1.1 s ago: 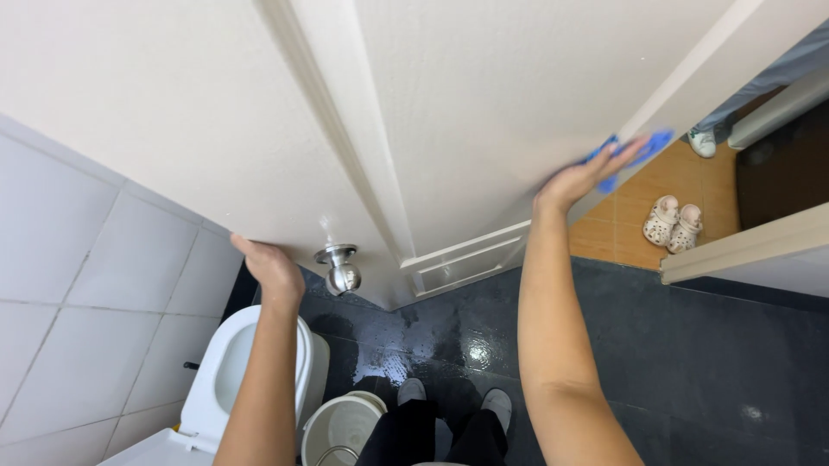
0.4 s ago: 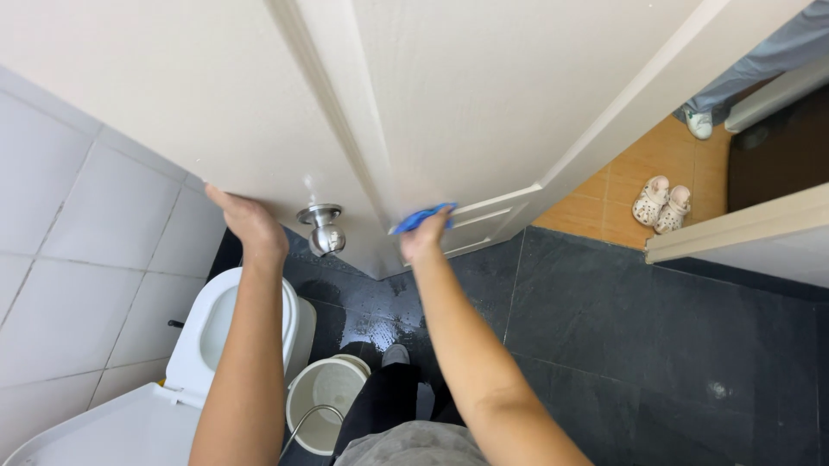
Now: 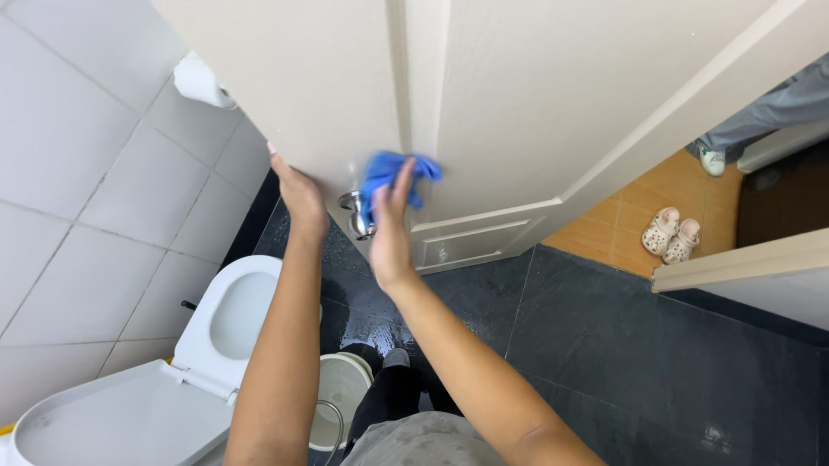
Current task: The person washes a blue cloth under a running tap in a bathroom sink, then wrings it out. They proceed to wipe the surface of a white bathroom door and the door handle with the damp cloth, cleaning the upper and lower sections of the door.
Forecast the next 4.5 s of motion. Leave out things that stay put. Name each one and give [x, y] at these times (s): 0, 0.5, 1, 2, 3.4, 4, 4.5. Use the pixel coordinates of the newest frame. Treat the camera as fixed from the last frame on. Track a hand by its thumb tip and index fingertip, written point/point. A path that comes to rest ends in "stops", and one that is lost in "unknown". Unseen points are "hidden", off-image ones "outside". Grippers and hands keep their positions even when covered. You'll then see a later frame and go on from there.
blue cloth: [395, 177] [353, 253] [361, 224] [381, 249] [396, 258] [370, 252] [403, 292]
white paneled door: [466, 110] [479, 118] [483, 120] [480, 127] [471, 119] [481, 122] [484, 146]
left hand: [272, 150]/[298, 140] [281, 162]/[312, 152] [283, 170]/[322, 156] [291, 182]/[323, 164] [319, 224]/[344, 218] [351, 173]/[366, 174] [379, 224]/[388, 214]
right hand: [400, 183]/[423, 163] [363, 220]/[366, 220] [345, 242]/[363, 218] [384, 266]/[375, 239] [387, 243]/[377, 242] [355, 273]/[372, 241] [373, 303]/[404, 278]

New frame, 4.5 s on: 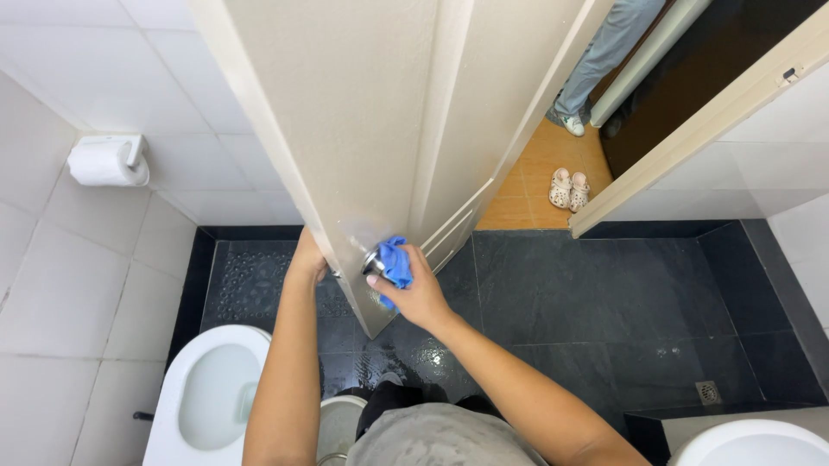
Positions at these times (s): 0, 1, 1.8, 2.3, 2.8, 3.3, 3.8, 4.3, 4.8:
blue cloth: [394, 264] [505, 286] [766, 302] outside outside outside outside [788, 123] [769, 103]
white paneled door: [414, 129] [544, 163] [717, 192] [733, 179] [744, 147] [745, 57] [727, 39] [684, 45] [643, 62]
left hand: [347, 223]/[351, 214] [439, 278]/[437, 275] [601, 361]/[589, 329] [674, 369]/[709, 316] [712, 324]/[741, 281] [772, 255]/[827, 244] [803, 204]/[820, 195] [708, 145]/[711, 144] [650, 139]/[646, 125]
right hand: [371, 282]/[390, 253] [489, 297]/[484, 287] [757, 327]/[745, 320] outside outside outside outside [796, 114]/[796, 111] [781, 89]/[786, 87]

